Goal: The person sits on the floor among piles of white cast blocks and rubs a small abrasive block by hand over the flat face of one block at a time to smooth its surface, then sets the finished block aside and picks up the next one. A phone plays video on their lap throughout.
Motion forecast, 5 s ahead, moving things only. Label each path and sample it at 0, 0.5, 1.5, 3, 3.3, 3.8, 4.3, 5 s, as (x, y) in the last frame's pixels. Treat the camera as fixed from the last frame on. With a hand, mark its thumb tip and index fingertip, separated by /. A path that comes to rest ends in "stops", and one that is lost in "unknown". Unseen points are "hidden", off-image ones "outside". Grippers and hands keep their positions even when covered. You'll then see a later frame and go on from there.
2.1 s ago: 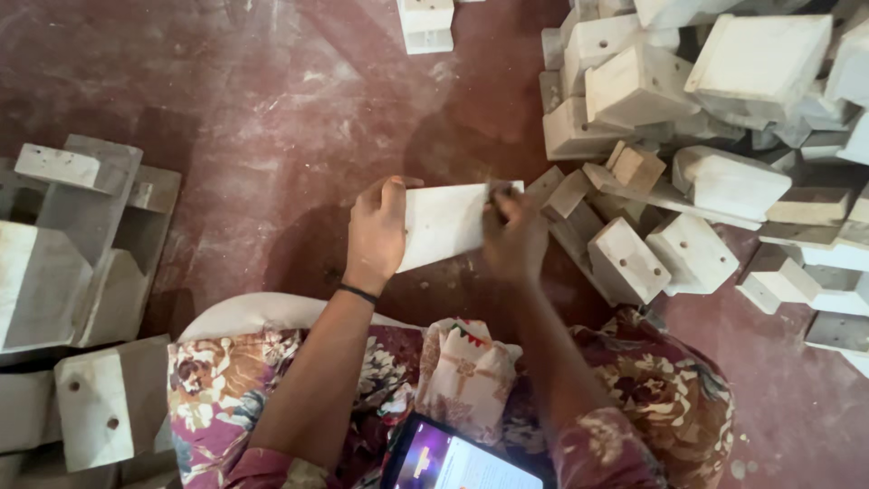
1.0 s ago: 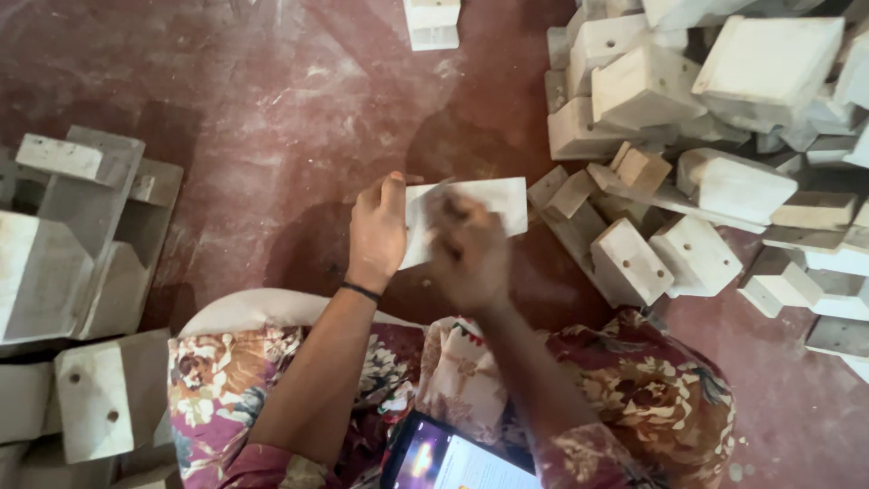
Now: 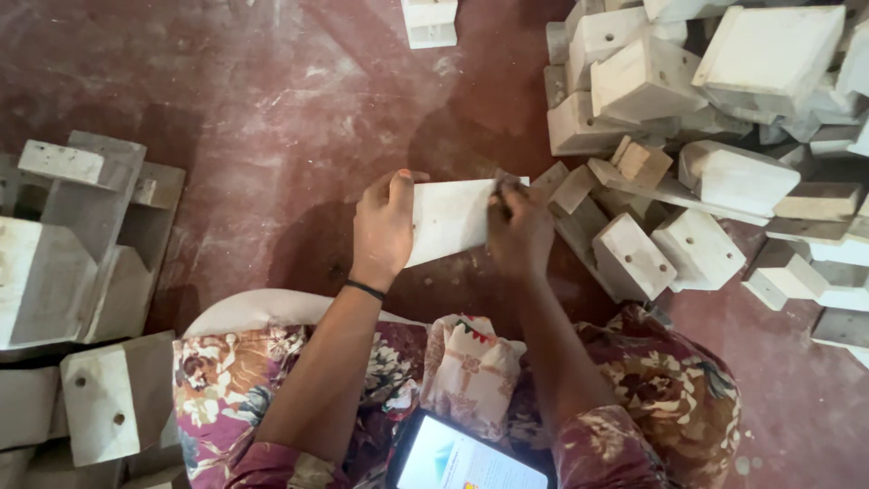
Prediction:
white tapered cast block: (462, 216) (464, 215) (460, 208) (475, 202) (472, 199) stops
dark sandpaper piece: (504, 194) (471, 195) (453, 199) (469, 209) (466, 205) (464, 205) stops
left hand: (402, 172)/(421, 180) (403, 172)/(424, 184) (390, 168)/(412, 183) (451, 176)/(444, 167) (448, 173)/(427, 160) (446, 172)/(423, 158) (443, 172)/(425, 163) (440, 170)/(430, 167)
right hand: (483, 196)/(491, 177) (465, 218)/(471, 195) (453, 234)/(451, 208) (517, 451)/(513, 372) outside/(502, 424) outside/(453, 406) outside/(457, 433) outside/(463, 435)

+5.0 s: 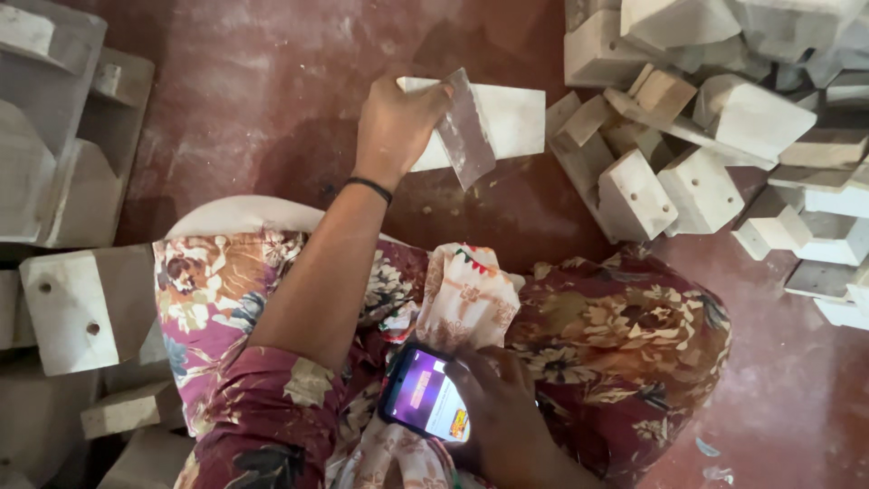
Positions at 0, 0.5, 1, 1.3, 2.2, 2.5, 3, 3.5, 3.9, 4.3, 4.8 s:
white tapered cast block: (474, 125) (475, 126) (475, 125) (473, 126) (463, 124) (468, 130) (471, 129) (463, 142) (461, 143) (464, 141) (472, 141)
dark sandpaper piece: (466, 128) (466, 130) (467, 129) (465, 131) (455, 130) (460, 135) (463, 136) (443, 136) (413, 142) (419, 140) (487, 133)
left hand: (444, 93)/(431, 91) (446, 91)/(426, 82) (448, 91)/(424, 81) (446, 92)/(425, 82) (432, 93)/(419, 87) (441, 98)/(424, 88) (445, 98)/(426, 89) (439, 98)/(431, 107) (380, 84)/(412, 110) (385, 84)/(401, 106) (413, 82)/(411, 122)
right hand: (450, 427)/(450, 367) (437, 442)/(449, 365) (442, 445)/(452, 368) (466, 407)/(446, 361) (474, 309)/(436, 289) (504, 380)/(491, 373) (493, 353)/(488, 322) (453, 176)/(460, 129) (441, 174)/(446, 137) (446, 172)/(449, 137) (477, 153)/(482, 129)

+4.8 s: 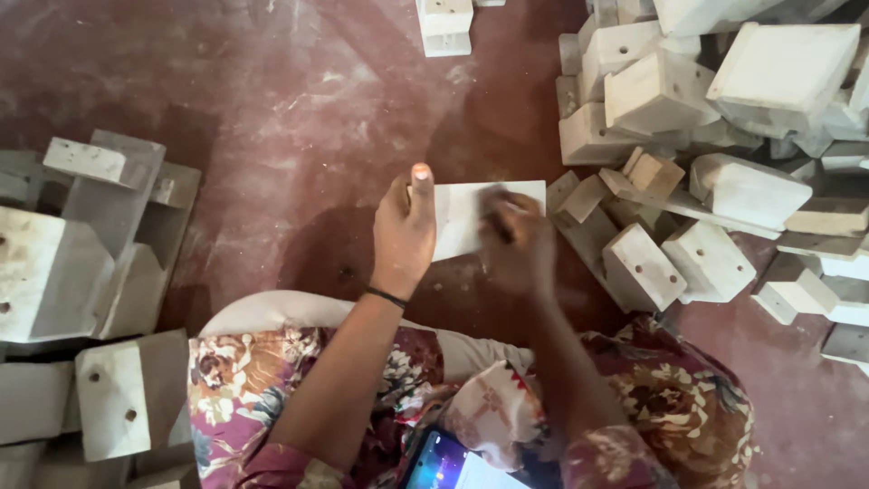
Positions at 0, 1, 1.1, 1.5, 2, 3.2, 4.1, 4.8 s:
white tapered cast block: (479, 217) (473, 214) (473, 214) (476, 216) (469, 211) stops
dark sandpaper piece: (494, 208) (461, 199) (427, 212) (434, 214) (501, 201) (452, 196) (458, 200) (494, 197)
left hand: (423, 171)/(423, 201) (371, 182)/(424, 175) (371, 187)/(423, 176) (386, 185)/(424, 176) (381, 171)/(413, 178) (390, 167)/(417, 175) (377, 167)/(411, 179) (396, 165)/(418, 171)
right hand: (486, 226)/(490, 204) (461, 231)/(456, 209) (442, 245)/(446, 223) (443, 245)/(447, 219) (487, 214)/(490, 199) (468, 228)/(466, 211) (461, 232)/(456, 221) (486, 206)/(485, 199)

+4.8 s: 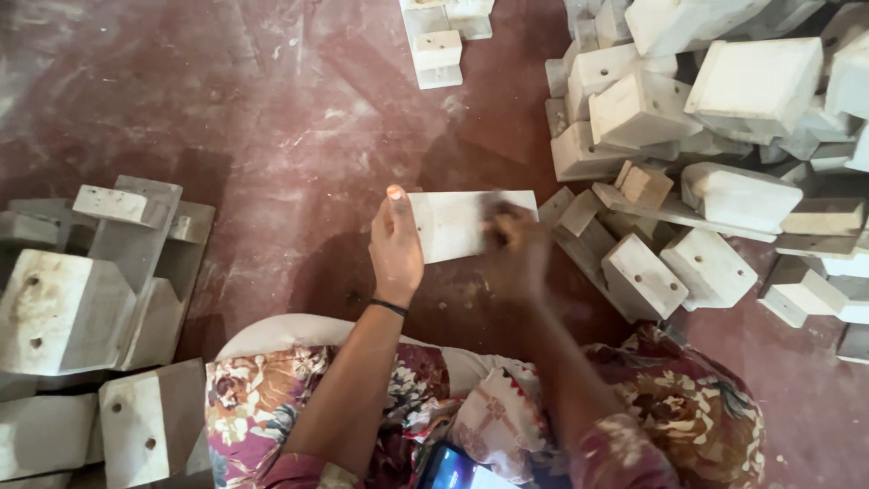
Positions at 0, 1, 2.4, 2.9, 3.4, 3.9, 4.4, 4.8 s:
dark sandpaper piece: (494, 215) (452, 209) (428, 214) (428, 218) (484, 204) (519, 197) (532, 196) (515, 197)
left hand: (396, 190)/(419, 194) (394, 193)/(411, 208) (391, 193)/(411, 220) (395, 193)/(415, 204) (394, 190)/(415, 198) (401, 194)/(420, 201) (422, 200)/(430, 198) (413, 199)/(424, 200)
right hand: (487, 225)/(485, 218) (462, 245)/(456, 221) (448, 247)/(449, 230) (443, 255)/(441, 227) (483, 234)/(476, 222) (500, 209)/(501, 199) (517, 197)/(514, 205) (507, 208)/(510, 193)

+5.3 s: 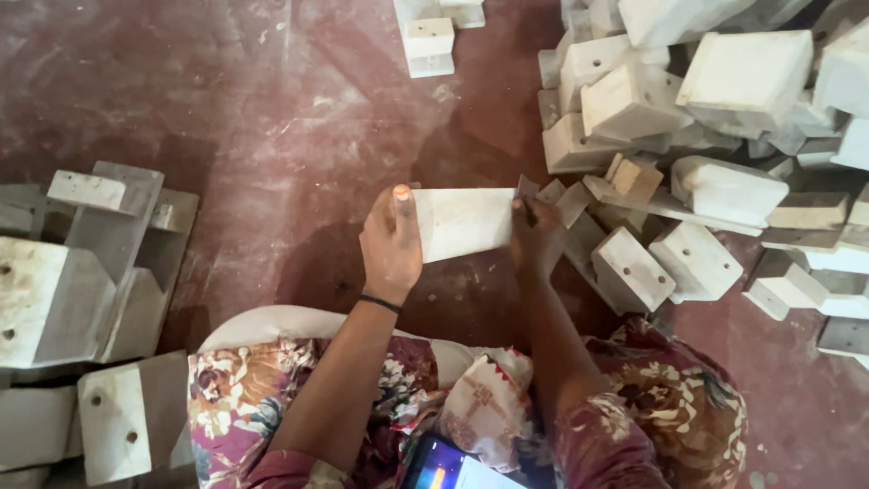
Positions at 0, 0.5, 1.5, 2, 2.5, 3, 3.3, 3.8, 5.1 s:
dark sandpaper piece: (527, 196) (531, 200) (487, 192) (450, 190) (423, 198) (436, 213) (466, 202) (442, 202) (493, 197)
left hand: (404, 191)/(412, 189) (399, 183)/(412, 186) (399, 180)/(411, 191) (404, 186)/(414, 192) (401, 184)/(413, 203) (370, 178)/(398, 200) (382, 177)/(403, 194) (380, 176)/(407, 194) (398, 185)/(419, 189)
right hand: (512, 200)/(510, 209) (523, 203)/(529, 204) (492, 210)/(486, 201) (457, 228)/(457, 212) (444, 239)/(443, 220) (446, 243)/(451, 227) (475, 224)/(479, 219) (458, 229)/(451, 206) (481, 205)/(484, 190)

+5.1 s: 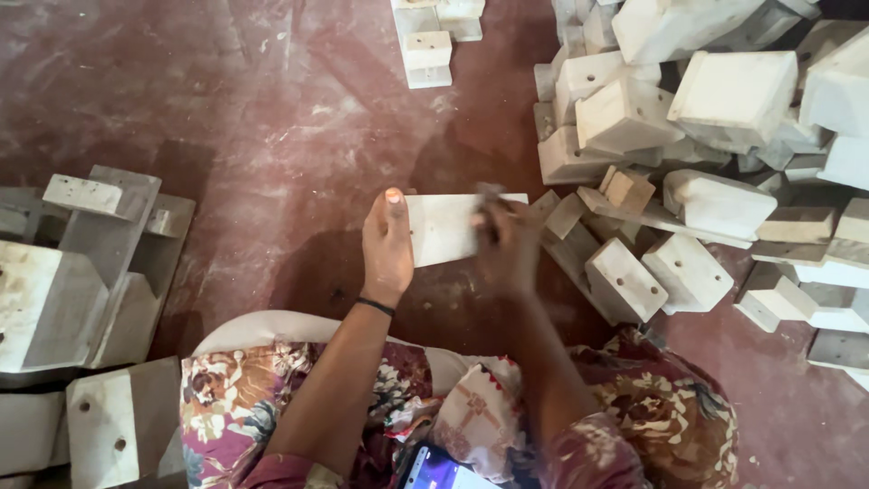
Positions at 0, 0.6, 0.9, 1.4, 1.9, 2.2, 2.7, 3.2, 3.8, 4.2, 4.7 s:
dark sandpaper piece: (489, 206) (430, 209) (471, 199) (428, 208) (421, 208) (516, 207) (504, 206) (484, 211) (443, 204) (427, 217) (427, 219)
left hand: (394, 193)/(416, 197) (392, 198)/(410, 202) (400, 195)/(413, 200) (376, 192)/(407, 196) (382, 195)/(414, 199) (386, 192)/(407, 193) (395, 191)/(415, 194) (386, 189)/(404, 194) (392, 190)/(399, 195) (402, 193)/(410, 200) (400, 194)/(403, 202)
right hand: (477, 214)/(480, 199) (450, 247)/(449, 226) (457, 244)/(467, 222) (443, 250)/(441, 238) (446, 243)/(443, 221) (501, 210)/(506, 204) (492, 211)/(492, 204) (478, 222)/(482, 209) (454, 231)/(458, 214) (446, 246)/(447, 228) (450, 248)/(449, 226)

